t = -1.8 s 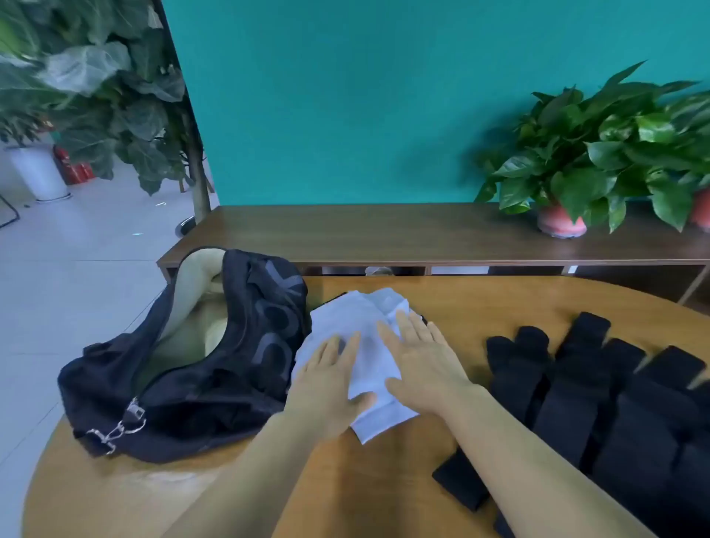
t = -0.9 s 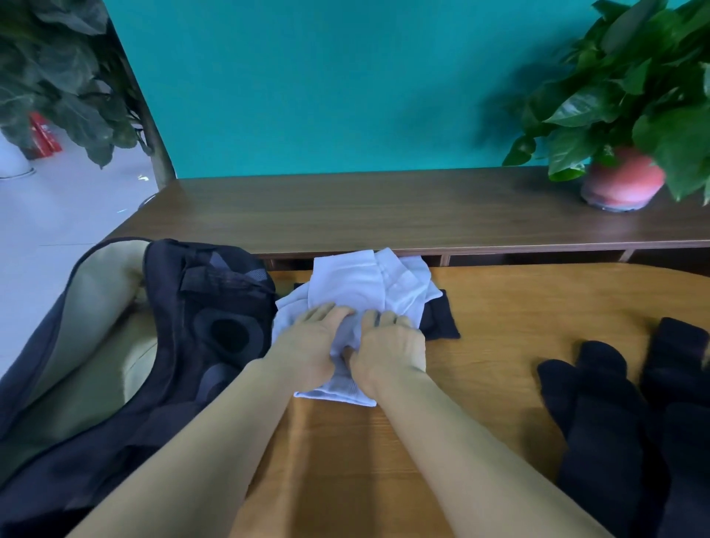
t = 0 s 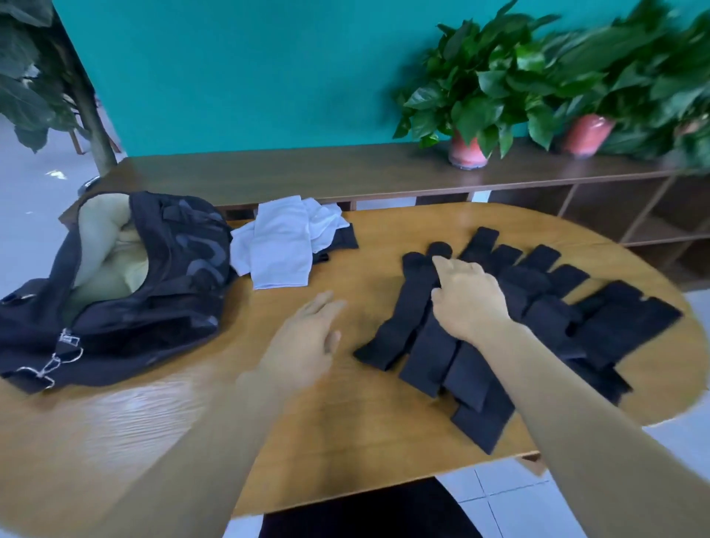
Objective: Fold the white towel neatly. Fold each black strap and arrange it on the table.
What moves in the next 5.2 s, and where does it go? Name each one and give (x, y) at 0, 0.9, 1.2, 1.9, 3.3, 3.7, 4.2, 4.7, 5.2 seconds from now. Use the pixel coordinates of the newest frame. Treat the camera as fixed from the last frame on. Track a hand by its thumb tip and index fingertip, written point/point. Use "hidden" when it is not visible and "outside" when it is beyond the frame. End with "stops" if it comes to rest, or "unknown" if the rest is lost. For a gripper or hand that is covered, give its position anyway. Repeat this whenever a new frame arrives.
black strap: (406, 311) (354, 360) (338, 370) (342, 366) (340, 358) (340, 358) (339, 377) (339, 367) (337, 363)
left hand: (334, 326)/(343, 293) (343, 429)/(356, 388) (337, 422)/(341, 396) (338, 445)/(340, 408) (332, 406)/(321, 369) (341, 422)/(337, 378) (322, 463)/(336, 431) (327, 405)/(319, 416) (326, 409)/(327, 382)
right hand: (436, 285)/(438, 258) (426, 345)/(440, 314) (382, 353)/(386, 313) (350, 341)/(341, 325) (342, 398)/(353, 383) (345, 418)/(347, 402) (365, 461)/(348, 427) (355, 406)/(356, 380) (354, 420)/(351, 410)

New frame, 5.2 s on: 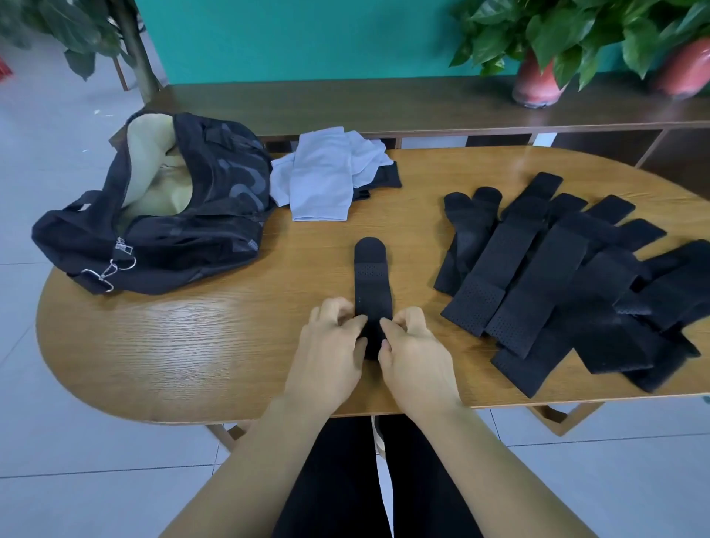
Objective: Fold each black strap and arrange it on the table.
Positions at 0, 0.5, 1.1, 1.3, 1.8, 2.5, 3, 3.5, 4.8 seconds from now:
black strap: (373, 300) (374, 321) (373, 313) (373, 311) (370, 308) (371, 337) (364, 320) (367, 314) (185, 314)
left hand: (361, 337)/(363, 312) (356, 365)/(374, 333) (361, 335)/(354, 327) (363, 336)/(355, 328) (370, 348)/(375, 305) (363, 384)/(371, 338) (348, 328)/(346, 345) (354, 310)/(344, 312) (173, 345)/(192, 333)
right hand: (387, 350)/(386, 341) (394, 382)/(379, 355) (390, 332)/(396, 321) (387, 336)/(397, 317) (390, 357)/(381, 331) (398, 381)/(380, 345) (378, 323)/(384, 327) (380, 305)/(391, 300) (204, 335)/(181, 301)

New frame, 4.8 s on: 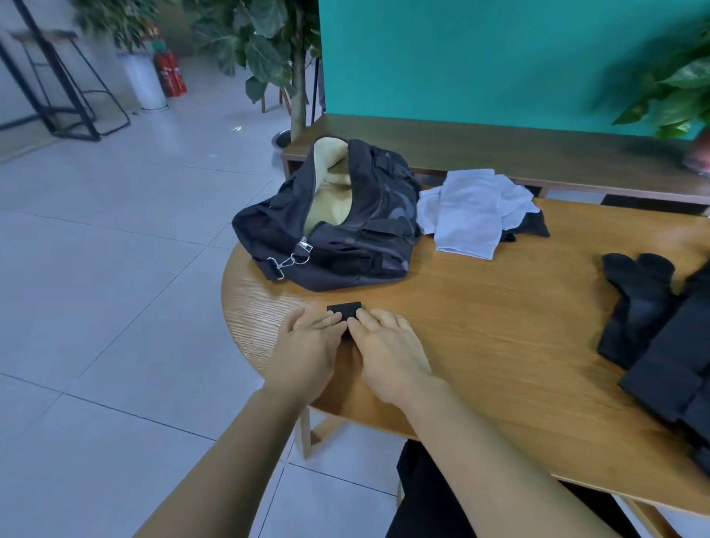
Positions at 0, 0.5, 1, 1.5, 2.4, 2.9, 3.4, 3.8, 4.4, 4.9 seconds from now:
black strap: (674, 349) (674, 349) (674, 349) (658, 337) (569, 368) (532, 368) (526, 358) (534, 351) (538, 338) (525, 331)
left hand: (330, 341)/(346, 334) (367, 315)/(381, 285) (597, 376)/(622, 340) (574, 387)/(614, 382) (569, 399)/(575, 391) (536, 427)/(538, 399) (538, 423)/(537, 398) (562, 412)/(546, 373) (532, 389)/(539, 364) (527, 373)/(520, 326)
right hand: (365, 340)/(348, 303) (414, 329)/(392, 270) (672, 401)/(659, 353) (707, 411)/outside (658, 352)/(666, 314) (554, 428)/(542, 402) (546, 336)/(521, 306) (566, 320)/(539, 282) (557, 409)/(550, 361) (541, 369)/(557, 344)

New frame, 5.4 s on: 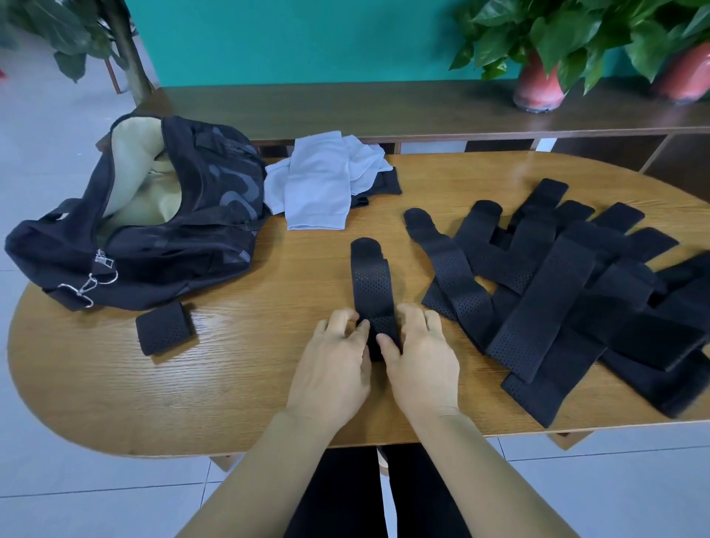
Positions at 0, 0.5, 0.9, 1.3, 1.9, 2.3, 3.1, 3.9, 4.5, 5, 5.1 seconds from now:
black strap: (374, 297) (380, 323) (385, 311) (385, 305) (384, 301) (381, 304) (374, 324) (374, 320) (380, 334) stops
left hand: (362, 345)/(365, 317) (385, 386)/(379, 338) (370, 361)/(369, 358) (368, 331)/(361, 350) (370, 332)/(370, 322) (376, 366)/(379, 322) (361, 348)/(355, 358) (374, 364)/(373, 320) (363, 346)/(368, 330) (364, 326)/(353, 314) (366, 324)/(359, 311)
right hand: (382, 327)/(398, 301) (405, 403)/(388, 357) (398, 360)/(396, 333) (397, 331)/(408, 350) (389, 335)/(397, 317) (392, 348)/(394, 344) (391, 341)/(399, 347) (389, 358)/(381, 329) (393, 337)/(396, 332) (395, 319)/(402, 311) (394, 321)/(397, 309)

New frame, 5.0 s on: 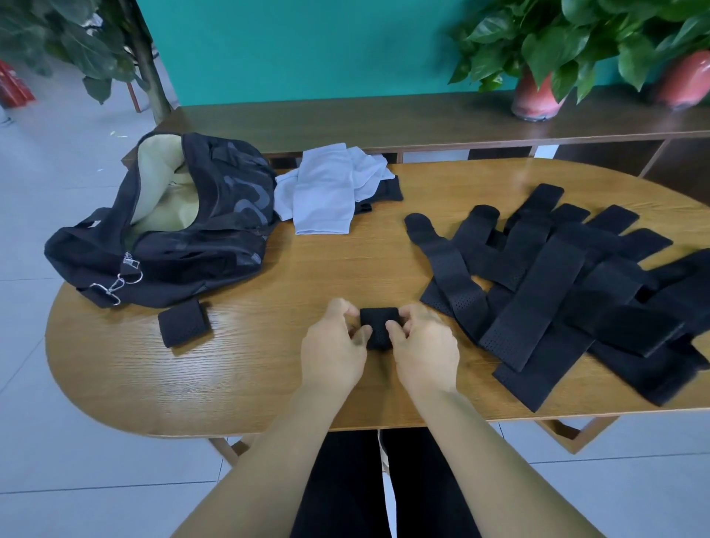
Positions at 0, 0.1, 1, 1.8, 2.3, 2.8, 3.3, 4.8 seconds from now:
black strap: (183, 323) (183, 323) (171, 320) (169, 312) (175, 319) stops
black strap: (379, 327) (379, 328) (337, 317) (218, 306) stops
black strap: (451, 274) (451, 274) (451, 274) (451, 274) (451, 274) (451, 265) (456, 277) (412, 301)
black strap: (468, 242) (468, 242) (468, 242) (468, 242) (468, 242) (468, 242) (468, 242) (448, 259)
left hand: (365, 321)/(355, 310) (367, 319)/(360, 307) (231, 337)/(217, 311) (177, 342)/(191, 319) (310, 323)/(313, 301) (476, 332)/(481, 304) (471, 337)/(463, 323) (429, 362)/(434, 327)
right hand: (395, 315)/(402, 307) (393, 316)/(396, 305) (337, 362)/(323, 324) (213, 339)/(201, 295) (347, 310)/(337, 263) (492, 331)/(495, 308) (496, 319)/(496, 290) (438, 305)/(433, 278)

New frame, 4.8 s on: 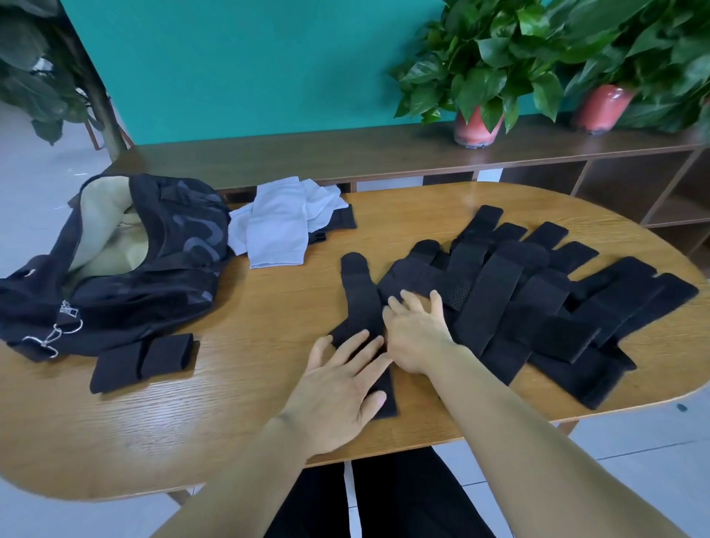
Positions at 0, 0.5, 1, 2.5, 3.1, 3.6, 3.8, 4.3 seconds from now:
black strap: (365, 327) (309, 350) (312, 352) (328, 329) (321, 330) (320, 331) (322, 346) (321, 337)
black strap: (397, 283) (393, 301) stops
left hand: (380, 388)/(386, 352) (323, 409)/(329, 373) (308, 408)/(315, 376) (328, 396)/(327, 353) (316, 365)/(315, 340) (324, 393)/(322, 371) (313, 425)/(317, 390) (309, 378)/(310, 361)
right hand: (389, 330)/(385, 303) (414, 314)/(394, 305) (310, 358)/(295, 334) (351, 402)/(340, 357) (348, 391)/(355, 377) (350, 377)/(350, 382) (342, 414)/(340, 396) (340, 381)/(347, 374)

